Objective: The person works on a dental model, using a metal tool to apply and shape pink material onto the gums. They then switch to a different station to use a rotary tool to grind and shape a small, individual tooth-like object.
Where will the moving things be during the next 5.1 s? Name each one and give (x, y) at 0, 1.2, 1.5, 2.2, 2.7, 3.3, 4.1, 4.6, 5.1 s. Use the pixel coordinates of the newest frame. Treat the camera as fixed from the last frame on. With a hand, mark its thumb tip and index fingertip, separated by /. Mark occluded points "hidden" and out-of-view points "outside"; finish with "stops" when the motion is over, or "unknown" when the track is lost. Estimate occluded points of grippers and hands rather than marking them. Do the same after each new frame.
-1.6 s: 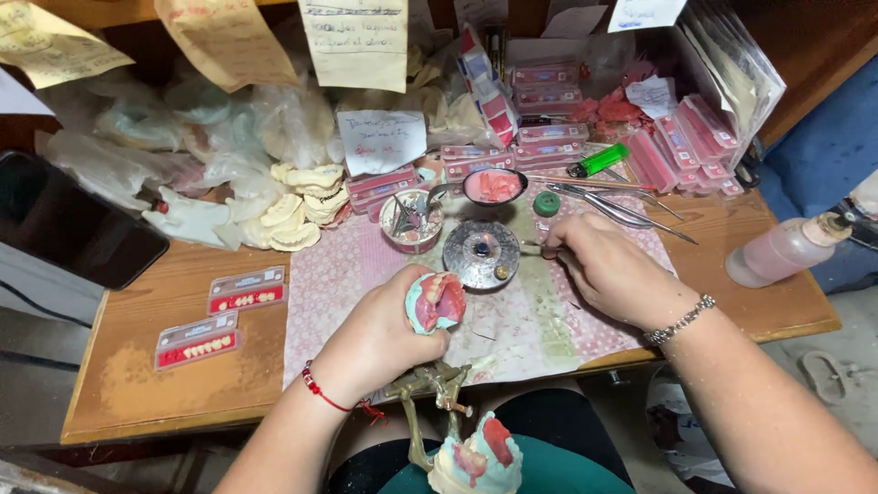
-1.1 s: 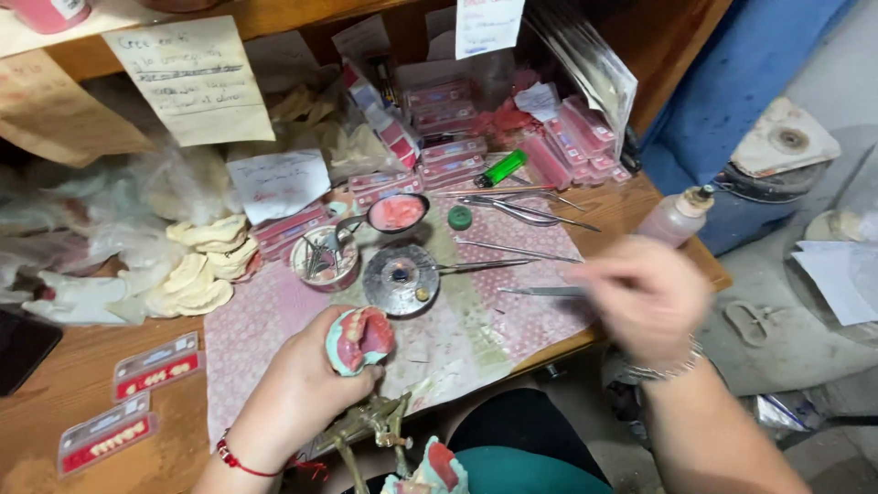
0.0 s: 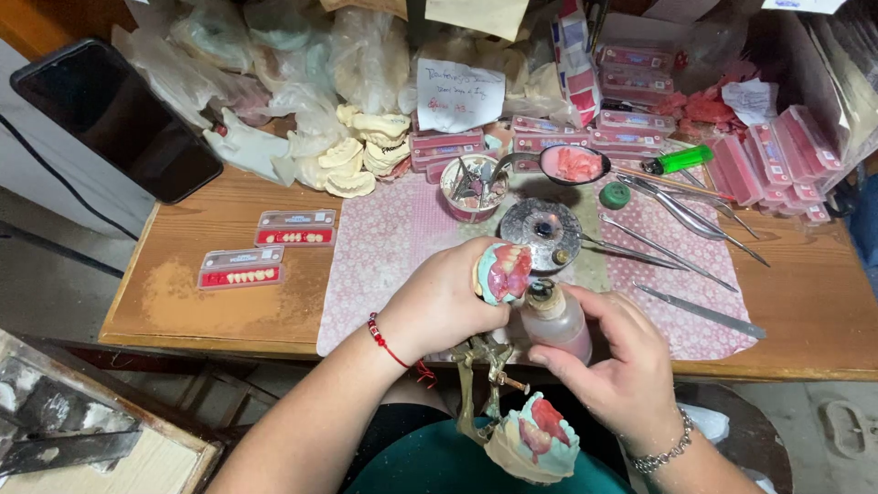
dental models on brass articulator: (505, 350) (493, 356) (484, 355) (480, 357) stops
translucent plastic torch bottle: (554, 321) (672, 297) (847, 273) (836, 275) stops
flat metal scalpel: (702, 313) (702, 313) (702, 313) (683, 315) (527, 308) (486, 285) (483, 284) stops
left hand: (508, 310)/(514, 269) (497, 312)/(514, 258) (496, 314)/(509, 269) (482, 312)/(486, 274) (482, 306)/(480, 269) (492, 308)/(477, 267) (492, 309)/(475, 258) (486, 308)/(472, 269) (487, 306)/(472, 267)
right hand: (534, 354)/(561, 292) (656, 320)/(693, 279) (827, 288)/(869, 261) (709, 331)/(690, 312) (565, 334)/(522, 298) (477, 313)/(536, 314) (474, 311)/(535, 308) (476, 315)/(530, 318) (479, 315)/(527, 310)

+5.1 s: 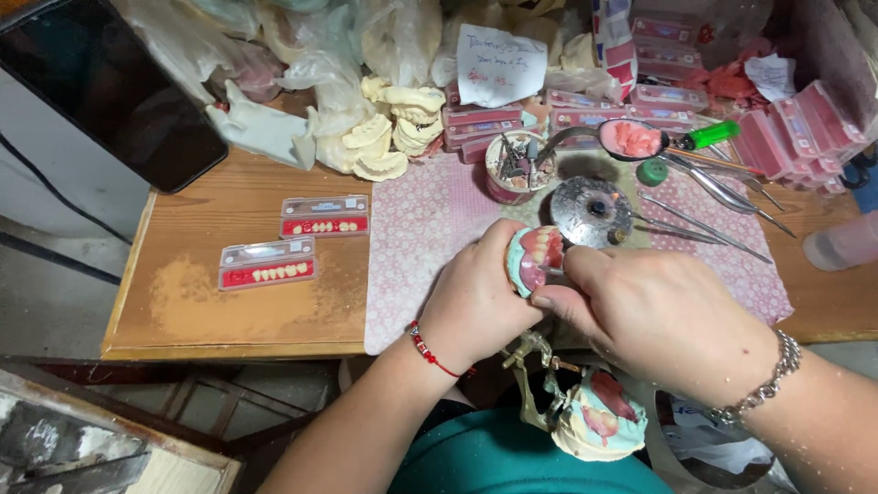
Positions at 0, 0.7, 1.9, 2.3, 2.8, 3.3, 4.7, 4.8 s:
dental models on brass articulator: (546, 349) (542, 350) (541, 349) (542, 347) (543, 349) (539, 349) (531, 340) (527, 334)
left hand: (552, 291)/(527, 251) (548, 292)/(524, 250) (541, 290)/(521, 249) (539, 289)/(522, 252) (549, 289)/(526, 250) (551, 289)/(537, 246) (533, 298)/(530, 246) (534, 298)/(528, 250)
right hand: (544, 300)/(590, 292) (538, 303)/(582, 282) (538, 292)/(583, 283) (536, 294)/(584, 293) (533, 295)/(582, 275) (535, 296)/(567, 287) (863, 367)/(875, 370) outside

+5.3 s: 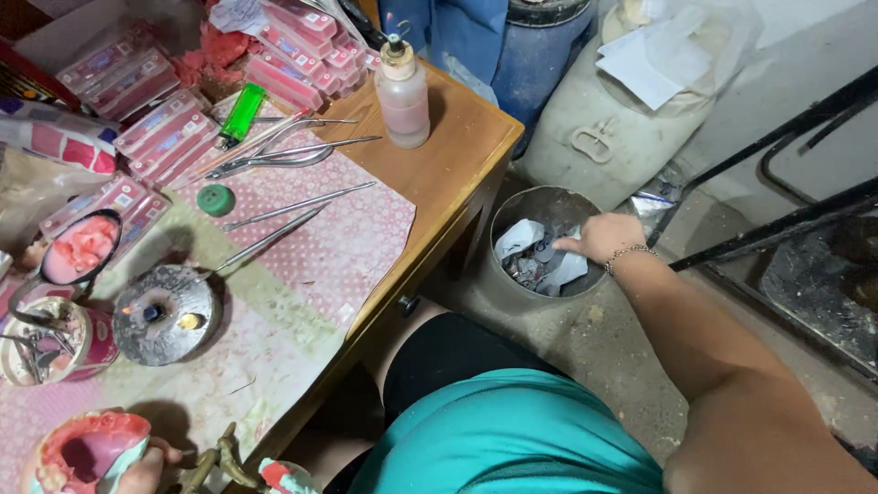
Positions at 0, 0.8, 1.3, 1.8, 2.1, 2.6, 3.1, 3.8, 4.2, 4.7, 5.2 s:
dental models on brass articulator: (151, 460) outside outside (220, 416) (250, 410) (261, 409) (216, 419) (172, 422) (129, 432) stops
flat metal scalpel: hidden (472, 238) (381, 245) (237, 256) stops
left hand: (164, 441)/(175, 444) outside outside outside (106, 467)/(67, 441) (104, 445)/(88, 454) (66, 450)/(43, 437) outside outside outside outside
right hand: (555, 245)/(589, 252) (499, 228)/(495, 226) (313, 230)/(266, 231) outside/(156, 352) (273, 488)/(175, 355) (282, 476)/(192, 356) (219, 482)/(133, 398) (210, 465)/(77, 416) outside outside outside

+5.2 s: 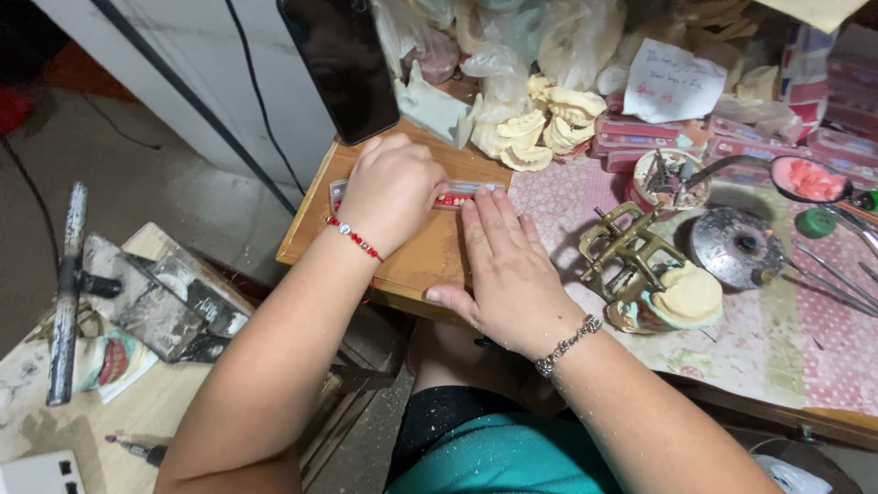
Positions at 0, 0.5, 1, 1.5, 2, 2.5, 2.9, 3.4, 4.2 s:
small artificial tooth: hidden hidden hidden hidden hidden hidden hidden outside (281, 475)
rotary grinding handpiece: (145, 451) (145, 451) (145, 451) (145, 451) (145, 451) (140, 472) (211, 481) (284, 472) (323, 427)
left hand: (440, 189)/(435, 199) (437, 212)/(440, 204) (450, 205)/(445, 194) (346, 419)/(343, 421) outside outside outside outside (273, 487)/(272, 490)
right hand: (430, 296)/(465, 205) (432, 292)/(468, 206) (433, 287)/(471, 203) (366, 404)/(354, 395) outside outside/(155, 451) outside outside (295, 473)/(306, 470)

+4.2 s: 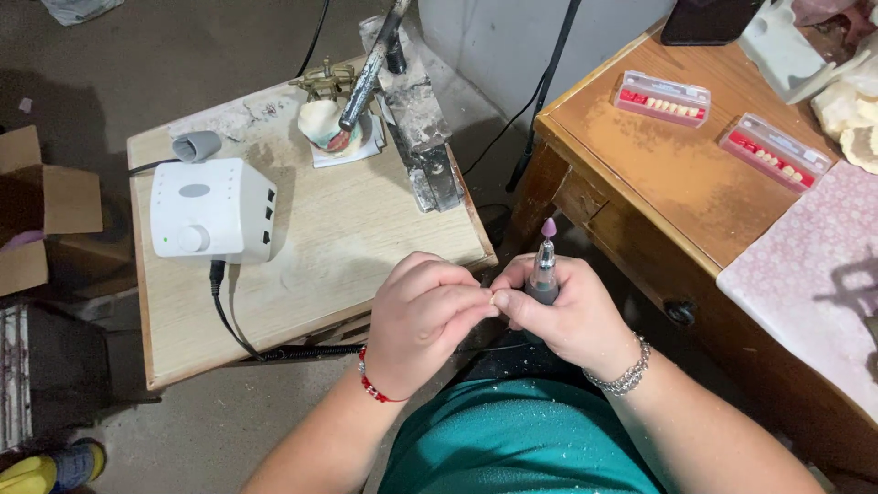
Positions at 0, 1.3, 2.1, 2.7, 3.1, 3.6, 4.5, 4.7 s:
small artificial tooth: (491, 294) (466, 317) (476, 309) (482, 307) (484, 307) (489, 306) (491, 313) (490, 315)
rotary grinding handpiece: (543, 279) (510, 311) (508, 308) (510, 306) (513, 305) stops
left hand: (491, 297)/(493, 298) (477, 321)/(462, 316) (490, 313)/(471, 310) (492, 311)/(474, 307) (493, 309)/(476, 305) (499, 308)/(481, 304) (499, 311)/(481, 312) (497, 311)/(480, 312)
right hand: (495, 301)/(500, 306) (478, 330)/(499, 326) (477, 312)/(511, 321) (482, 310)/(511, 317) (485, 310)/(512, 315) (491, 312)/(517, 314) (489, 319)/(516, 310) (490, 320)/(519, 311)

